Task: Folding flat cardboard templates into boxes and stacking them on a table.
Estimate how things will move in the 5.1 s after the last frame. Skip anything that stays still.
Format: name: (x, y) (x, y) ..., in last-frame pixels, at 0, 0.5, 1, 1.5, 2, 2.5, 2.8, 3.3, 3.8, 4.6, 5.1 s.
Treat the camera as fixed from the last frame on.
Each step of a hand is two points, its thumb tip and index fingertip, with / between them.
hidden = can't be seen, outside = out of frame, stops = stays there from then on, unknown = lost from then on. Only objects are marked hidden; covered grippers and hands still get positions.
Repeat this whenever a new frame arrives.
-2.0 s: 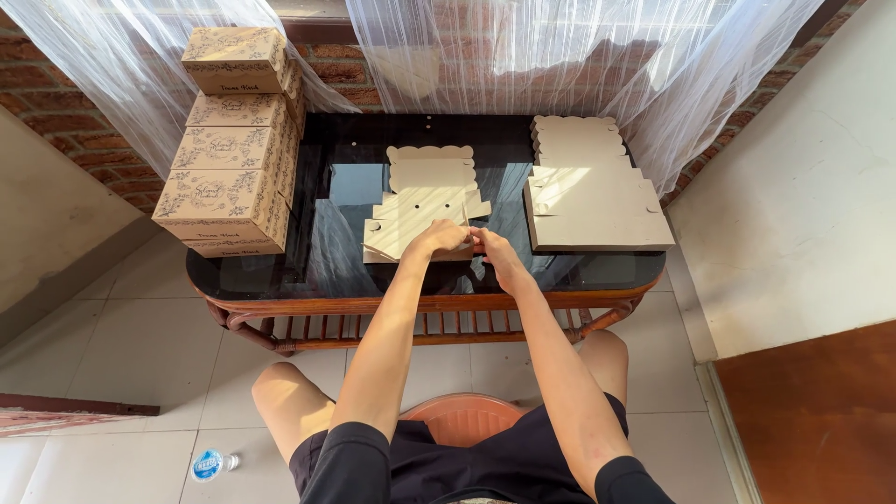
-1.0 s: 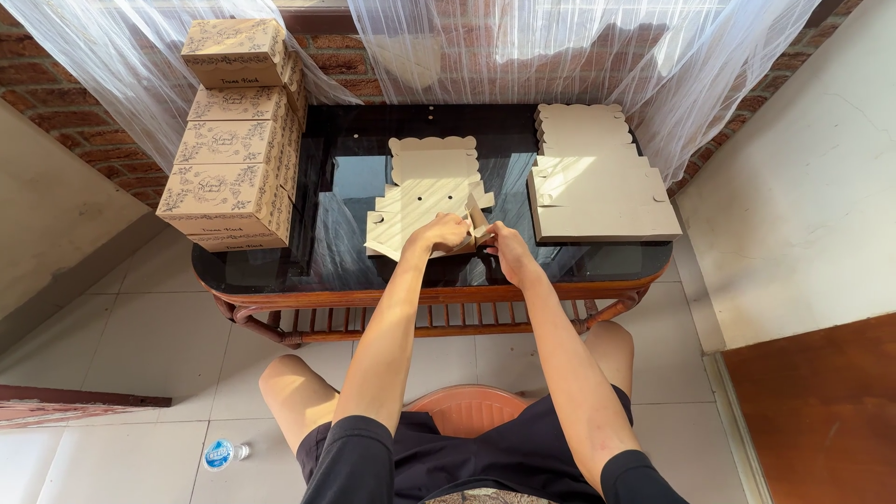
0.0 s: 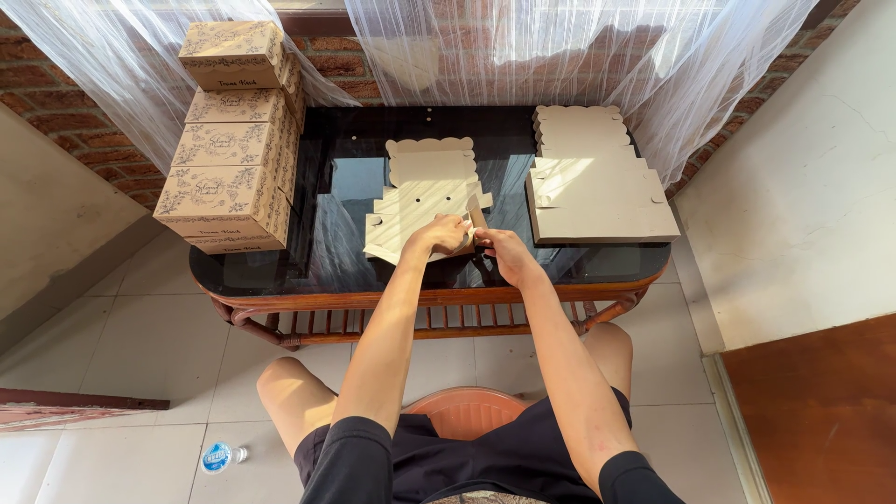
left hand: (468, 227)/(467, 236) (473, 232)/(467, 234) (467, 232)/(465, 233) (470, 232)/(468, 234) (465, 233)/(468, 239) (474, 235)/(468, 239) (432, 217)/(409, 235) (371, 262)/(379, 232) (384, 255)/(380, 242) (384, 254)/(383, 251) (389, 257)/(379, 242)
right hand: (474, 229)/(469, 233) (484, 220)/(475, 228) (481, 225)/(475, 230) (477, 232)/(472, 233) (478, 229)/(468, 228) (467, 225)/(469, 236) (472, 222)/(473, 229) (471, 221)/(474, 232) (491, 212)/(505, 207) (402, 254)/(423, 263) (416, 238)/(429, 252)

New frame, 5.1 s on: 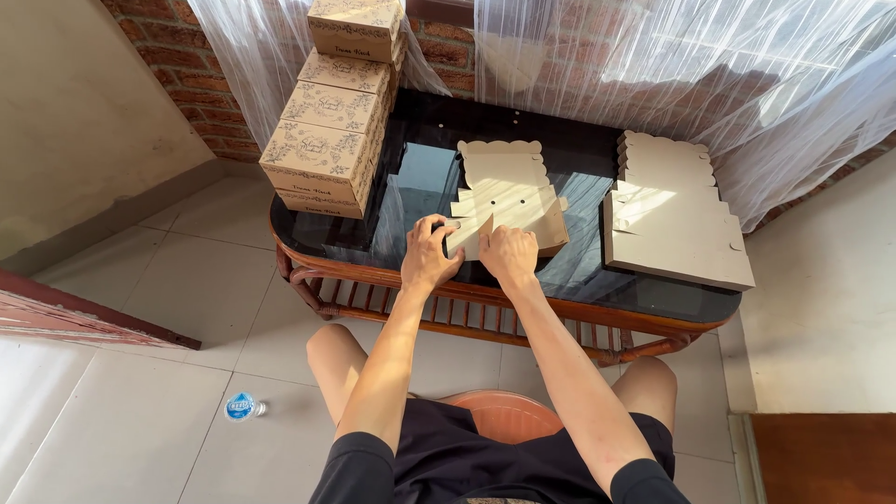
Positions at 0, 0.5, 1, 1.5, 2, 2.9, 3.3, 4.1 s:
left hand: (461, 251)/(453, 234) (454, 233)/(446, 227) (474, 235)/(468, 236) (489, 235)/(480, 241) (473, 238)/(473, 241) stops
right hand: (487, 238)/(497, 254) (482, 239)/(495, 253) (490, 240)/(491, 232) (485, 223)/(488, 239) (495, 231)/(490, 245) (490, 234)/(488, 241) stops

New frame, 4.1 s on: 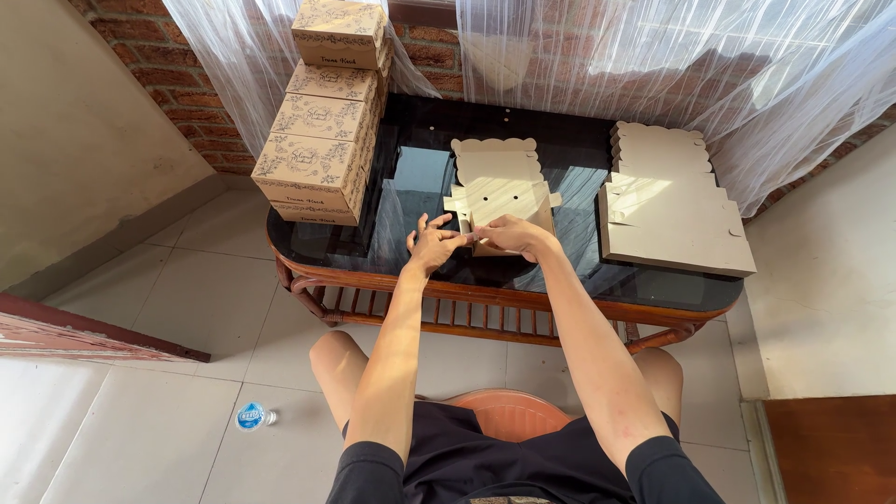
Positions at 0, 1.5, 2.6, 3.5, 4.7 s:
scalloped cardboard box template: (501, 200) (506, 201) (506, 200) (511, 226) (511, 228)
left hand: (473, 238)/(470, 239) (479, 225)/(467, 240) (478, 230)/(472, 234) (449, 241)/(443, 226) (476, 239)/(471, 227)
right hand: (474, 230)/(479, 240) (484, 230)/(481, 238) (483, 236)/(484, 233) (516, 269)/(494, 234) (576, 220)/(566, 209)

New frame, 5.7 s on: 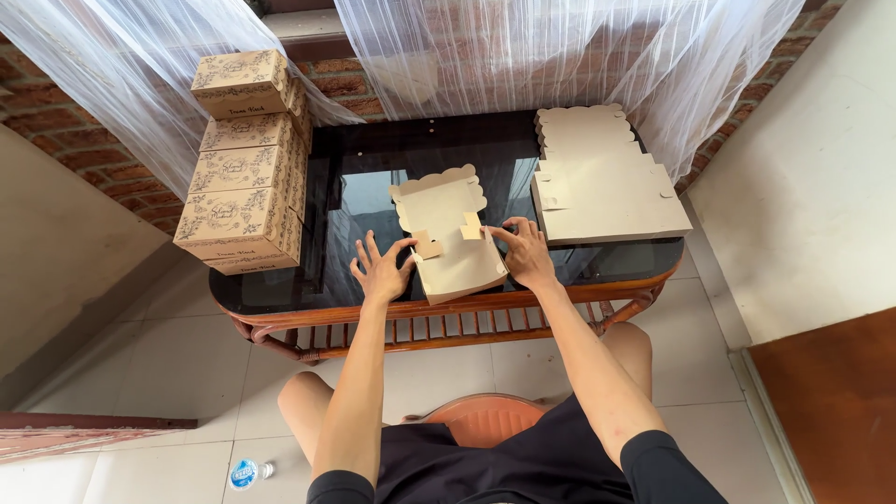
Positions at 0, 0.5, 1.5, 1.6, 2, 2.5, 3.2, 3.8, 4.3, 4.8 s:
left hand: (416, 256)/(413, 241) (416, 255)/(414, 242) (414, 259)/(415, 244) (410, 253)/(412, 240) (471, 250)/(479, 249) (489, 274)/(482, 279) (483, 269)/(485, 270) (483, 282)/(487, 277) (498, 279)/(496, 277) (491, 271)/(491, 279)
right hand: (516, 239)/(488, 232) (510, 240)/(486, 230) (503, 239)/(491, 238) (505, 242)/(491, 230) (507, 239)/(493, 214) (504, 240)/(480, 219) (493, 239)/(482, 210) (487, 229)/(481, 211) (481, 221)/(475, 213) (489, 209)/(481, 214)

